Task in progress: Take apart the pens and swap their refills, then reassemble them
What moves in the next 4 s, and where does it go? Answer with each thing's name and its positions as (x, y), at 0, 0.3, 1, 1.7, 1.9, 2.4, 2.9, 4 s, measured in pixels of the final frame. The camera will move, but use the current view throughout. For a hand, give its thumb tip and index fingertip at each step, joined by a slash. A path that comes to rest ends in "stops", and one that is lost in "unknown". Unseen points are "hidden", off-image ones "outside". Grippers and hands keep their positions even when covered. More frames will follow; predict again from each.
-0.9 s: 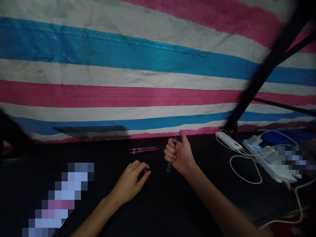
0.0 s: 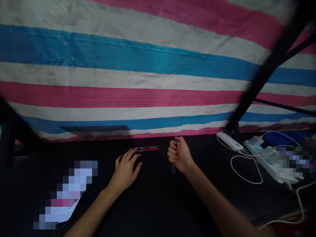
black and clear click pen: (175, 157) (175, 159) (178, 159) (182, 158) (185, 157) (194, 166) (191, 164) (190, 166)
left hand: (140, 163)/(142, 156) (141, 163)/(143, 162) (144, 165)/(139, 174) (139, 162)/(141, 156) (140, 162)/(142, 153) (138, 162)/(143, 154) (134, 162)/(141, 160) (137, 162)/(140, 163)
right hand: (175, 137)/(177, 147) (177, 136)/(178, 148) (179, 138)/(182, 150) (182, 137)/(184, 146) (184, 140)/(180, 142) (189, 156)/(187, 153) (188, 159)/(185, 155) (179, 162)/(179, 155)

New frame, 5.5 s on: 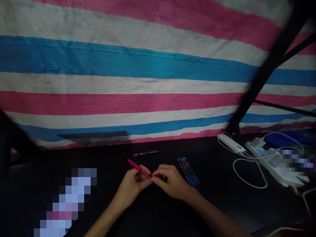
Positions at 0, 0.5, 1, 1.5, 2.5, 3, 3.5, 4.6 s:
pink click pen: (140, 169) (145, 167) (150, 163) (149, 164) (147, 181) (147, 184) (146, 196) (156, 172)
left hand: (154, 181)/(151, 177) (145, 169)/(142, 166) (141, 168)/(140, 163) (142, 169)/(141, 165) (143, 172)/(138, 181) (143, 173)/(139, 183) (147, 178)/(142, 190) (148, 175)/(151, 171)
right hand: (152, 181)/(152, 181) (158, 169)/(156, 168) (163, 164)/(162, 160) (163, 162)/(163, 166) (156, 181)/(156, 189) (155, 186)/(154, 193) (145, 205)/(157, 206) (163, 175)/(164, 177)

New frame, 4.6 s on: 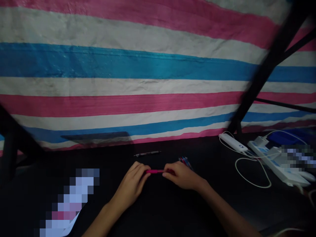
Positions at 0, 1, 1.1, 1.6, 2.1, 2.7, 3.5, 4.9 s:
pink click pen: (157, 171) (153, 164) (152, 163) (154, 162) (153, 165) (154, 163) (153, 157) (153, 157)
left hand: (149, 175)/(153, 171) (142, 167)/(141, 164) (141, 166)/(141, 165) (142, 166)/(141, 165) (143, 167)/(142, 166) (143, 166)/(143, 165) (138, 163)/(138, 161) (138, 163)/(138, 159)
right hand: (164, 175)/(165, 177) (166, 164)/(162, 164) (167, 162)/(163, 162) (166, 162)/(166, 160) (166, 160)/(166, 163) (166, 163)/(167, 160) (172, 155)/(172, 152) (172, 156)/(171, 153)

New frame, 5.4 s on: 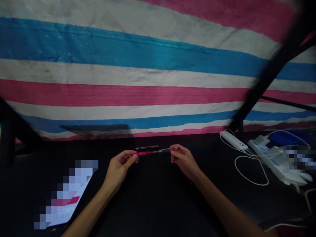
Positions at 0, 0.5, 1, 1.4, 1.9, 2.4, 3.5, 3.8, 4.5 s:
pink click pen: (154, 152) (155, 155) (154, 159) (154, 158) (153, 157) (153, 157) (152, 168) (158, 169) (156, 164)
left hand: (138, 156)/(138, 154) (142, 159)/(142, 157) (144, 161)/(143, 158) (142, 161)/(141, 158) (142, 160)/(141, 158) (142, 160)/(141, 158) (142, 169)/(143, 175) (142, 169)/(146, 171) (147, 167)/(148, 173)
right hand: (172, 151)/(171, 147) (168, 155)/(167, 152) (167, 152)/(168, 166) (168, 155)/(166, 151) (167, 155)/(165, 159) (164, 162)/(166, 149) (160, 167)/(165, 175) (163, 164)/(174, 173) (163, 159)/(165, 169)

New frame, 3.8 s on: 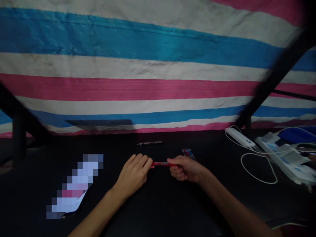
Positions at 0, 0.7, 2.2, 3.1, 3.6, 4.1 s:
pink click pen: (161, 164) (159, 158) (162, 157) (183, 159) (186, 164) (188, 165)
left hand: (146, 163)/(149, 165) (151, 162)/(151, 168) (155, 163)/(156, 170) (156, 165)/(159, 167) (151, 160)/(153, 163) (152, 162)/(153, 165)
right hand: (167, 159)/(178, 169) (167, 154)/(169, 164) (170, 150)/(172, 160) (192, 136)/(189, 146) (191, 138)/(193, 150) (188, 139)/(191, 148)

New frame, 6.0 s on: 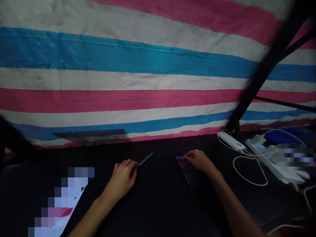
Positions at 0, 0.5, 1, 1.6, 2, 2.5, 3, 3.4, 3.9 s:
gray-grip click pen: (144, 161) (146, 166) (138, 169) (151, 164) (149, 171) (148, 179) (153, 166) (154, 165) (153, 162)
left hand: (136, 169)/(140, 166) (141, 171)/(143, 169) (150, 172)/(150, 173) (141, 167)/(141, 162) (139, 173)/(143, 169) (143, 171)/(137, 179) (143, 172)/(144, 168) (138, 171)/(143, 167) (139, 166)/(141, 170)
right hand: (186, 157)/(185, 158) (185, 155)/(186, 155) (161, 169)/(161, 169) (163, 166)/(160, 164) (158, 172)/(156, 175) (153, 183)/(154, 190) (163, 166)/(159, 162) (165, 161)/(162, 163) (166, 162)/(164, 158)

